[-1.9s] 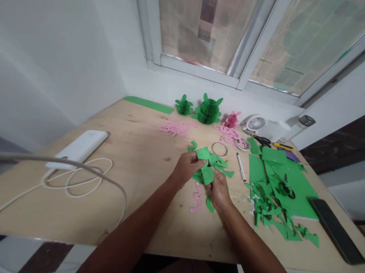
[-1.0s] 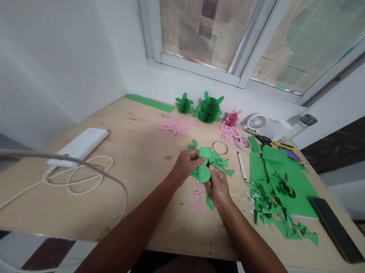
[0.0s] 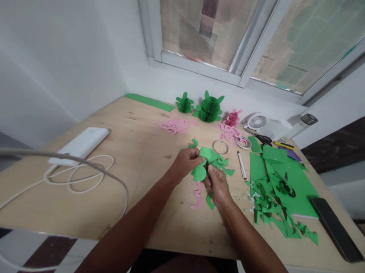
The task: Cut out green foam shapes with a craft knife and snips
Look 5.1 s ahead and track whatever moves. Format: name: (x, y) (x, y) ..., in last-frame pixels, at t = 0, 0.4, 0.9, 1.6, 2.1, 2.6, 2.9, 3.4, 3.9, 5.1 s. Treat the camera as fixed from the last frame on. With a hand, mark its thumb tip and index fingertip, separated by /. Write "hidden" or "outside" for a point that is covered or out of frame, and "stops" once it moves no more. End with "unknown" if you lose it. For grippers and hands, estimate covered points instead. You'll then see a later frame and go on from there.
right hand: (209, 165)/(209, 181) (209, 165)/(209, 182) (210, 164)/(210, 180) (210, 164)/(207, 177) (210, 164)/(204, 175) (210, 164)/(204, 175) (210, 164)/(204, 175) (211, 164)/(206, 175) (210, 164)/(208, 179) (210, 164)/(204, 176)

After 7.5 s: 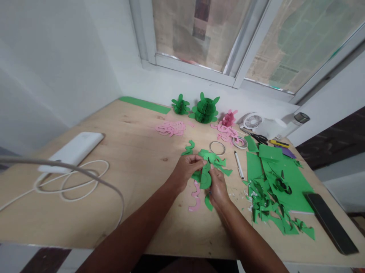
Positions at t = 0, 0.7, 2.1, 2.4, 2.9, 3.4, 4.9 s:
green foam piece: (205, 177) (201, 177) (193, 177) (193, 176) (192, 177) (192, 178) (198, 165)
left hand: (209, 161)/(206, 166) (207, 161)/(203, 165) (204, 160)/(200, 163) (204, 160)/(201, 163) (204, 162)/(201, 165) (203, 162)/(200, 164) (198, 153)/(195, 153)
right hand: (210, 164)/(204, 172) (209, 164)/(210, 179) (207, 165)/(201, 178) (207, 165)/(201, 177) (207, 165)/(201, 178) (206, 165)/(205, 182) (199, 171)/(203, 173)

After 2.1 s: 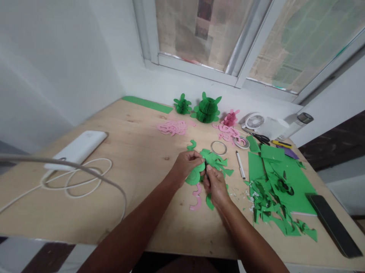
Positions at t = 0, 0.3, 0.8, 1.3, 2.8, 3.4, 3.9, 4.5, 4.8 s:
green foam piece: (194, 176) (194, 176) (193, 176) (193, 177) (200, 165) (206, 163) (208, 165) (212, 159) (213, 161)
small black snips: (206, 170) (206, 170) (206, 170) (206, 170) (210, 169) (223, 163) (225, 162) stops
left hand: (206, 160)/(202, 162) (205, 160)/(202, 163) (205, 162)/(202, 164) (205, 162)/(202, 163) (199, 152)/(196, 153) (200, 154)/(196, 156) (204, 158)/(203, 157) (208, 163)/(202, 163) (208, 165)/(204, 165)
right hand: (209, 165)/(202, 177) (208, 165)/(202, 177) (208, 165)/(202, 177) (208, 165)/(206, 181) (200, 170)/(204, 173) (214, 163)/(215, 168) (216, 163)/(218, 168) (220, 161)/(219, 165) (219, 162)/(219, 165)

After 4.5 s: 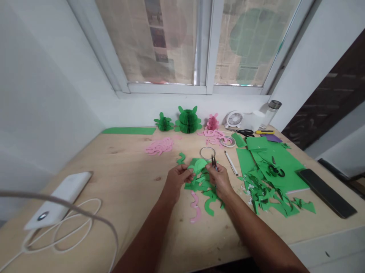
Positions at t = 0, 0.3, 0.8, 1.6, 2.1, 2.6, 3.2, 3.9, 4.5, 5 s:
green foam piece: (200, 165) (201, 167) (193, 163) stops
small black snips: (214, 162) (213, 162) (204, 169) (201, 171) stops
left hand: (195, 170)/(191, 172) (197, 172)/(194, 173) (189, 166)/(187, 170) (190, 167)/(189, 170) (190, 167)/(189, 171) (190, 167)/(189, 171) (190, 167)/(188, 171) (189, 166)/(188, 169) (198, 169)/(194, 164) (197, 169)/(194, 171)
right hand: (206, 165)/(208, 168) (205, 166)/(208, 169) (205, 164)/(199, 173) (201, 165)/(198, 176) (201, 166)/(198, 176) (201, 166)/(198, 176) (200, 166)/(198, 176) (200, 167)/(199, 178) stops

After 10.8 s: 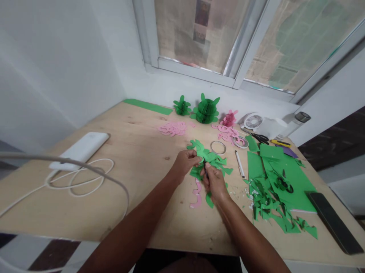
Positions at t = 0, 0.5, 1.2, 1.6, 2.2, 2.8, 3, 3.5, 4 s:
green foam piece: (200, 150) (204, 151) (204, 152) (204, 152) (206, 153) (207, 154) stops

